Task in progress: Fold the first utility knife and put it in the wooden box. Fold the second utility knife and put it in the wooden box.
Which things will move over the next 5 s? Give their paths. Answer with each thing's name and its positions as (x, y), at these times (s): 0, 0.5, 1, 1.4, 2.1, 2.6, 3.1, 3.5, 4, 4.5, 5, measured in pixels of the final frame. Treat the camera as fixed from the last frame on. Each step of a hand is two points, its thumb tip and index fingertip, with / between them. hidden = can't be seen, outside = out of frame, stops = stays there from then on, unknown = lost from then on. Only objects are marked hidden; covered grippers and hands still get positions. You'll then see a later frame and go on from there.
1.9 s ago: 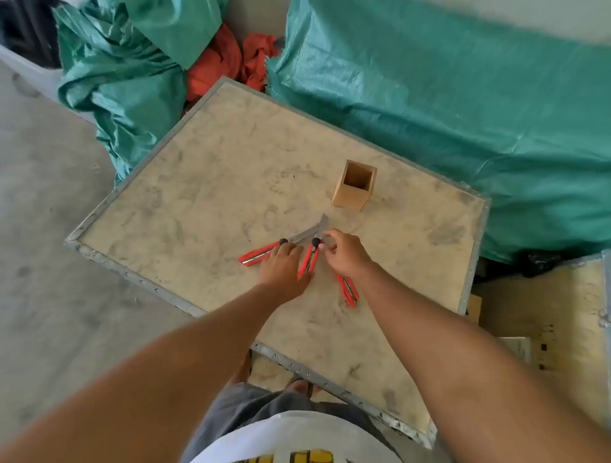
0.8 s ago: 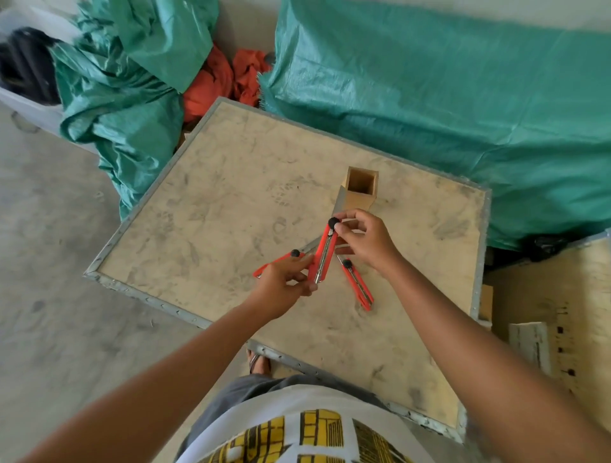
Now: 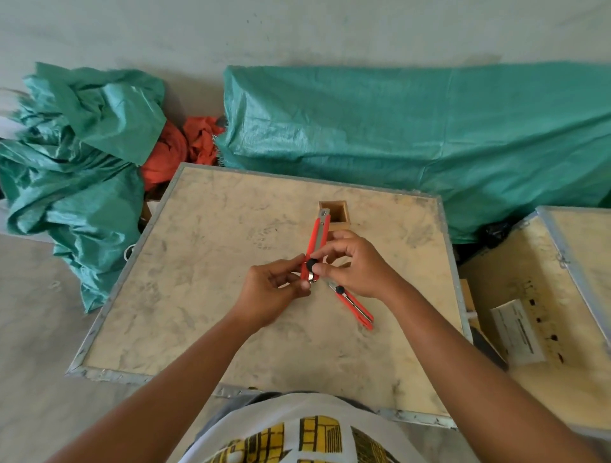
red utility knife: (316, 244) (329, 243) (342, 227) (350, 191) (344, 202) (338, 211) stops
red utility knife: (284, 300) (284, 300) (284, 300) (284, 300) (284, 300) (284, 300) (284, 300) (285, 302) (284, 298) (315, 248) (360, 223)
left hand: (306, 288)/(304, 259) (324, 288)/(320, 255) (338, 269)/(335, 238) (345, 224)/(343, 199) (330, 222)/(329, 212) (329, 221)/(316, 205) (282, 288)/(274, 276) (268, 328)/(265, 312) (269, 328)/(267, 307) (301, 291)/(303, 260) (360, 270)/(359, 240)
right hand: (312, 266)/(310, 256) (322, 267)/(325, 256) (343, 234)/(341, 228) (356, 194)/(353, 181) (349, 202)/(345, 193) (349, 208)/(342, 199) (309, 271)/(304, 266) (284, 302)/(288, 288) (286, 287)/(288, 281) (321, 233)/(317, 222) (373, 247)/(365, 237)

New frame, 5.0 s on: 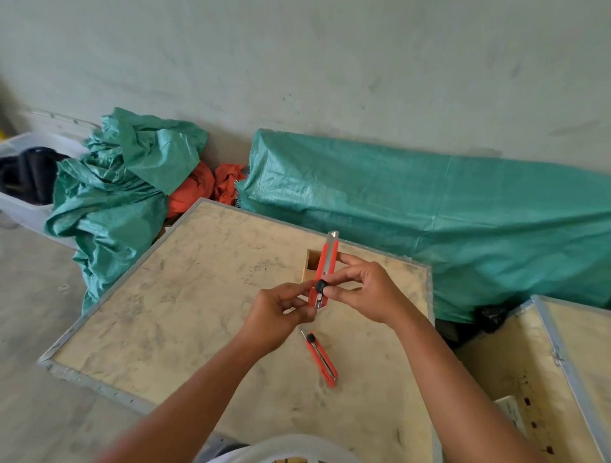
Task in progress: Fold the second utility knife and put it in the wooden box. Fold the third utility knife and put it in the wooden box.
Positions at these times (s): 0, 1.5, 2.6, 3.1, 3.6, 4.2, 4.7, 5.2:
red utility knife: (325, 269) (337, 252) (316, 257) stops
red utility knife: (320, 356) (320, 356) (320, 356) (320, 356) (320, 355) (323, 316) (320, 293) (328, 296)
left hand: (312, 311)/(315, 282) (321, 282)/(323, 258) (314, 275)/(302, 255) (317, 361)/(300, 343) (329, 377)/(317, 357) (311, 345)/(320, 321) (308, 319)/(315, 301) (319, 324)/(327, 305)
right hand: (325, 291)/(320, 280) (339, 255)/(339, 245) (330, 256)/(325, 249) (330, 324)/(323, 317) (317, 344)/(310, 336) (326, 303)/(324, 295) (322, 309)/(316, 299) (325, 318)/(326, 308)

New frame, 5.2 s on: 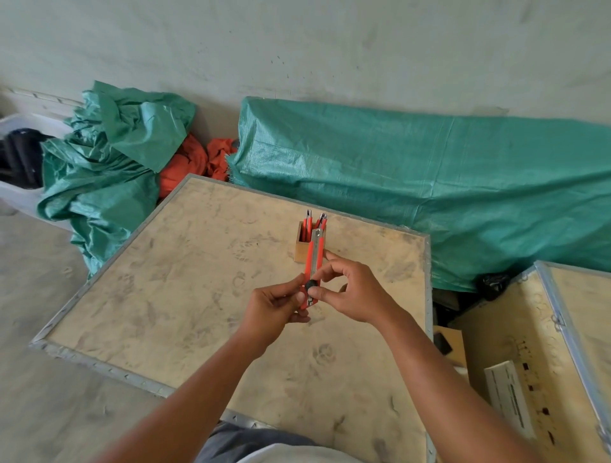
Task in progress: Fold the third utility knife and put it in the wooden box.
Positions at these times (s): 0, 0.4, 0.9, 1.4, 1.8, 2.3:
red utility knife: (313, 267) (313, 258) (319, 246) (323, 203) (321, 217) (317, 228)
left hand: (304, 296)/(310, 276) (304, 287)/(309, 267) (305, 275)/(310, 256) (306, 228)/(310, 212) (306, 243)/(297, 228) (304, 244)/(295, 228)
right hand: (309, 290)/(311, 280) (311, 280)/(310, 268) (325, 250)/(322, 243) (330, 204)/(326, 193) (328, 221)/(324, 215) (326, 232)/(323, 223)

